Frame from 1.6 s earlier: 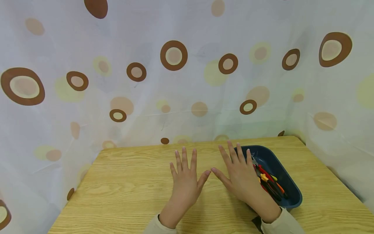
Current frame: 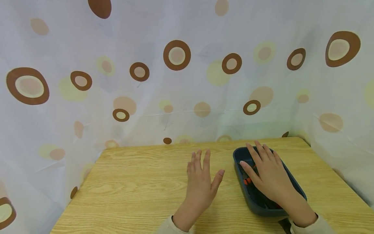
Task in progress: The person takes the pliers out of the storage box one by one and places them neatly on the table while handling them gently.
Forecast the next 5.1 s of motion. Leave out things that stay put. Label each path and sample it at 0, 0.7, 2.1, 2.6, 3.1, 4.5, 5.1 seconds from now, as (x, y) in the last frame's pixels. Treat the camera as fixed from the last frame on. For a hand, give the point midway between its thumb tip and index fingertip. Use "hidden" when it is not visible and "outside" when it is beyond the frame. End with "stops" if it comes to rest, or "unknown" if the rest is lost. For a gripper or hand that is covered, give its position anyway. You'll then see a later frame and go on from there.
left hand: (219, 158) (225, 157) (244, 154) (254, 153) (263, 154) (282, 174) (278, 177)
right hand: (246, 153) (261, 150) (279, 159) (284, 162) (286, 168) stops

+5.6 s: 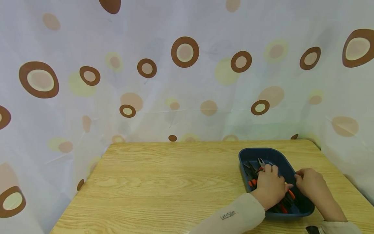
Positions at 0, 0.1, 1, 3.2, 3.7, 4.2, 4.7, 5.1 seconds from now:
red and black combination pliers: (268, 177) (268, 177) (268, 177) (270, 176) (271, 173) (273, 167) (270, 160) (267, 156)
left hand: (285, 182) (287, 182) (288, 176) (275, 169) (273, 166) (275, 162) (272, 157) (271, 152)

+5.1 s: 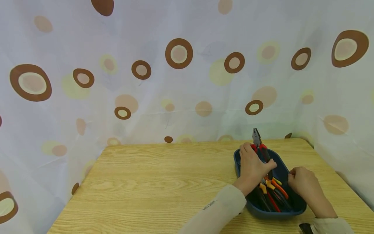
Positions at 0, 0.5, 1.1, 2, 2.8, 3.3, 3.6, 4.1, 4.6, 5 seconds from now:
red and black combination pliers: (260, 155) (257, 154) (246, 149) (223, 160) (224, 173) (225, 178) (225, 179) stops
left hand: (265, 151) (262, 151) (252, 148) (229, 158) (230, 170) (231, 171) (231, 172) (233, 177) stops

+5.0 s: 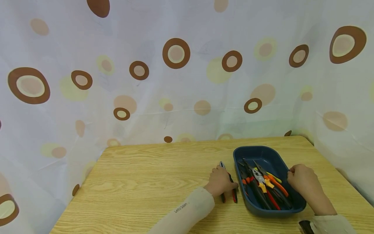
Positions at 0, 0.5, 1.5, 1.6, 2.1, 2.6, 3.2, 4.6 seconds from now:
left hand: (232, 176) (232, 173) (262, 169) (264, 171) (272, 177) (277, 182) (278, 187) (278, 183)

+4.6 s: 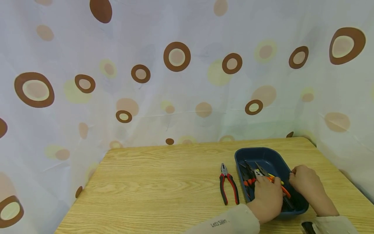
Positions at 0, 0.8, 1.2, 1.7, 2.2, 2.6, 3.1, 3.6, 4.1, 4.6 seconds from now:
yellow and black pliers: (267, 187) (273, 185) (274, 185) (274, 184) (277, 183) (275, 180) (272, 175) (267, 169) (250, 165) (226, 168)
left hand: (280, 184) (285, 186) (285, 185) (285, 182) (286, 181) (283, 176) (281, 172) (276, 164) (260, 161) (236, 163)

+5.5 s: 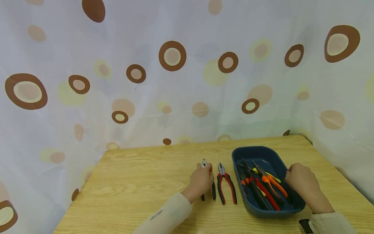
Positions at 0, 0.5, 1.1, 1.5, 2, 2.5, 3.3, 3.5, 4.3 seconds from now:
left hand: (215, 171) (215, 174) (216, 176) (216, 177) (216, 177) (221, 166) (268, 173) (273, 181) (285, 190)

